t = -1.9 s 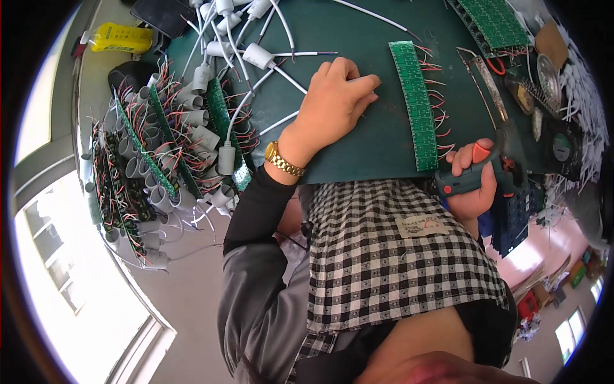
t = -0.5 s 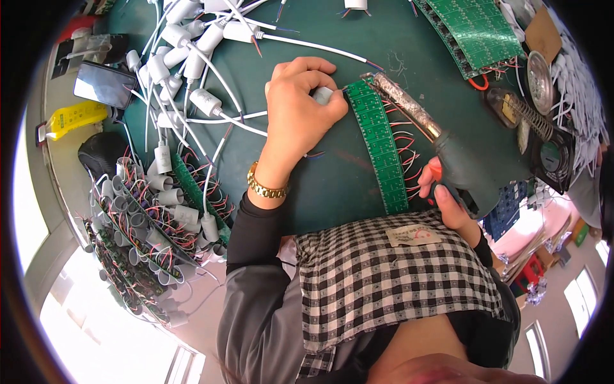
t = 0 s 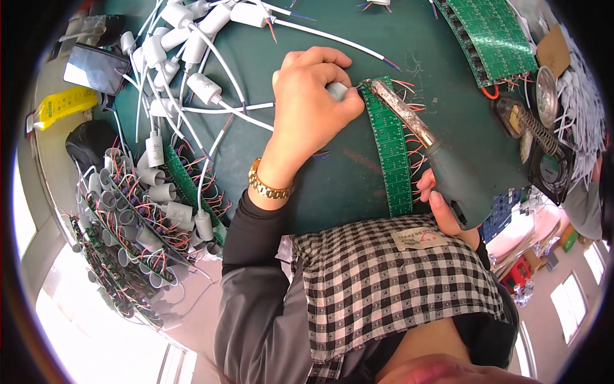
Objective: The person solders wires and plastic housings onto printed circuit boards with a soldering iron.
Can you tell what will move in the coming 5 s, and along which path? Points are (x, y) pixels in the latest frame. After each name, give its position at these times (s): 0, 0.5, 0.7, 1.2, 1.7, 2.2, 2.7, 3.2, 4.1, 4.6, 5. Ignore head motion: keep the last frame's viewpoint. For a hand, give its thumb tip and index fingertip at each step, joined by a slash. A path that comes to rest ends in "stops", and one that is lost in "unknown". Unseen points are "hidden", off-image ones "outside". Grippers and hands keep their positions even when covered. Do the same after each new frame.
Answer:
dark green soldering gun: (444, 165) (444, 160) (453, 166) (445, 162) (450, 163) (446, 159) (476, 161) (505, 167) (491, 168) (486, 163) (480, 145)
white plastic housing with cable: (336, 91) (339, 88) (339, 86) (337, 85) (335, 87) (337, 87) (337, 84) (341, 75) (320, 72) stops
white plastic housing with cable: hidden hidden hidden hidden hidden hidden hidden hidden (167, 69) (347, 119) (324, 88)
left hand: (346, 92)/(343, 87) (347, 88)/(345, 85) (346, 87)/(342, 82) (345, 85)/(341, 80) (346, 88)/(342, 85) (348, 88)/(345, 85) (345, 85)/(341, 81) (346, 78)/(342, 75) (173, 65)/(169, 56) (351, 122)/(356, 109) (344, 91)/(345, 85)
right hand: (428, 191)/(426, 176) (426, 189)/(425, 178) (430, 190)/(429, 180) (426, 183)/(424, 172) (427, 189)/(425, 181) (424, 187)/(421, 179) (443, 191)/(444, 165) (476, 191)/(477, 162) (465, 192)/(468, 167) (461, 189)/(462, 163) (457, 175)/(459, 151)

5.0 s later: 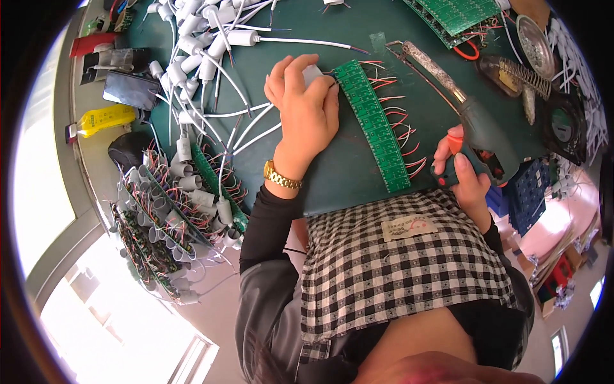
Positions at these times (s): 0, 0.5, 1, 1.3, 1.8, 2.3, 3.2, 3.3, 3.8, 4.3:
dark green soldering gun: (475, 117) (436, 133) (436, 135) (437, 138) (431, 137) (428, 137) (427, 133) (427, 134) (452, 134) (466, 132)
white plastic housing with cable: (315, 90) (322, 80) stops
right hand: (457, 154)/(454, 128) (426, 169)/(420, 157) (427, 170)/(424, 163) (425, 174)/(422, 163) (424, 170)/(421, 163) (421, 176)/(418, 157) (420, 172)/(416, 156) (420, 173)/(415, 156) (430, 169)/(427, 164) (441, 171)/(441, 139)

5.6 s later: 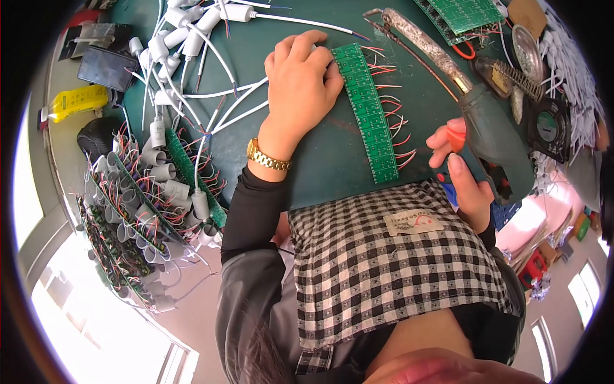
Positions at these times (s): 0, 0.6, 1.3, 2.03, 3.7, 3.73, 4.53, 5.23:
dark green soldering gun: (483, 108) (453, 109) (425, 129) (450, 126) (466, 135) (464, 134) (476, 136) (473, 137)
white plastic housing with cable: hidden hidden hidden hidden outside outside outside (297, 23)
left hand: (329, 66)/(329, 61) (332, 73)/(329, 69) (333, 73)/(331, 69) (334, 68)/(333, 66) outside outside outside (294, 32)/(312, 19)
right hand: (451, 156)/(447, 119) (430, 146)/(432, 121) (410, 165)/(409, 152) (426, 162)/(427, 135) (438, 163)/(444, 141) (437, 163)/(442, 141) (447, 159)/(451, 139) (445, 166)/(449, 144)

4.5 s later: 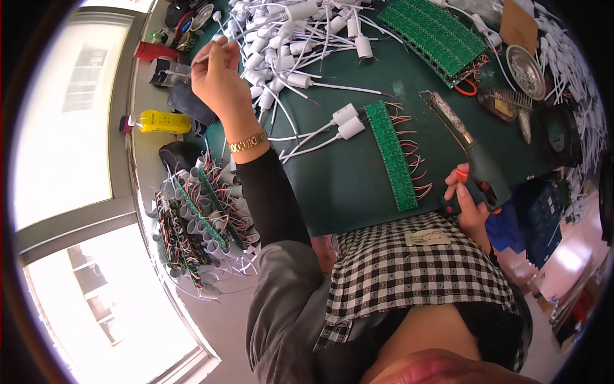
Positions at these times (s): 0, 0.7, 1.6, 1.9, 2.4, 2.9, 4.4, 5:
dark green soldering gun: (482, 159) (479, 161) (468, 160) (462, 157) (445, 173) (446, 173) (447, 168) (457, 163)
white plastic housing with cable: (217, 41) (337, 89) (361, 139) (360, 137) (360, 137) (363, 136) stops
left hand: (217, 46)/(218, 44) (336, 94)/(347, 84) (368, 134)/(368, 130) (371, 134)/(366, 133) (371, 133)/(366, 135) (371, 132)/(369, 132) (370, 127)/(368, 123) (374, 130)/(372, 125)
right hand: (460, 185)/(461, 166) (458, 190)/(459, 171) (452, 191)/(449, 169) (447, 190)/(444, 169) (435, 203)/(432, 194) (436, 205)/(433, 195) (436, 200)/(432, 187) (444, 196)/(442, 172)

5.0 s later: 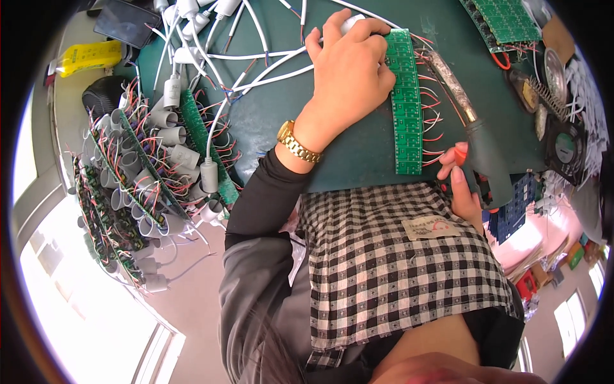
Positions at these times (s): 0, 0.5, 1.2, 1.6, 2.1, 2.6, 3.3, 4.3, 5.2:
dark green soldering gun: (481, 140) (499, 147) (515, 170) (509, 178) (494, 157) (482, 149) (468, 142) (455, 142) (477, 152)
white plastic housing with cable: (376, 65) (371, 45) (394, 36) stops
white plastic housing with cable: hidden hidden hidden outside (374, 66) (365, 74) (357, 74) (362, 73) (364, 74)
left hand: (380, 66)/(380, 59) (374, 71)/(375, 61) outside outside (377, 71)/(407, 48) (374, 90)/(380, 74) (367, 72)/(369, 67) (371, 72)/(373, 68) (373, 72)/(375, 65)
right hand: (455, 172)/(459, 144) (471, 171)/(474, 148) (487, 192)/(493, 167) (484, 197)/(491, 174) (469, 182)/(476, 158) (454, 178)/(461, 152) (447, 171)/(447, 158) (440, 174)/(440, 165) (451, 179)/(454, 157)

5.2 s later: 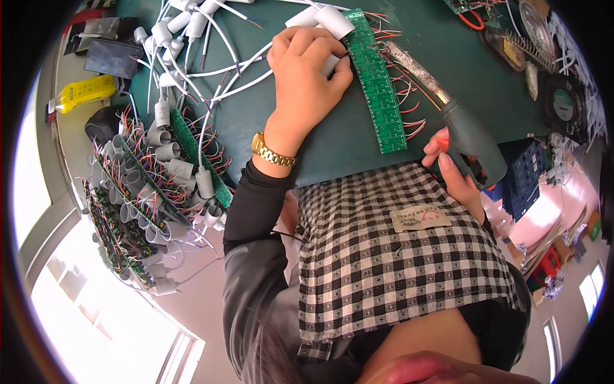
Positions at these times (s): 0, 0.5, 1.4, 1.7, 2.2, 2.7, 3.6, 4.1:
dark green soldering gun: (462, 122) (457, 123) (444, 121) (439, 119) (442, 124) (475, 122) (486, 123) (493, 127)
white plastic housing with cable: (330, 65) (326, 67) (327, 71) (329, 68) (336, 65) (337, 70) (315, 61) (312, 63)
left hand: (340, 61)/(339, 54) (340, 61)/(341, 51) (339, 66)/(342, 61) (337, 62)/(339, 57) (342, 62)/(343, 57) (342, 64)/(342, 59) (316, 84)/(335, 65) outside
right hand: (439, 156)/(439, 132) (434, 161)/(431, 141) (430, 160)/(425, 146) (427, 155)/(422, 148) (427, 157)/(423, 146) (451, 159)/(449, 128) (462, 151)/(463, 128) (466, 154)/(470, 128)

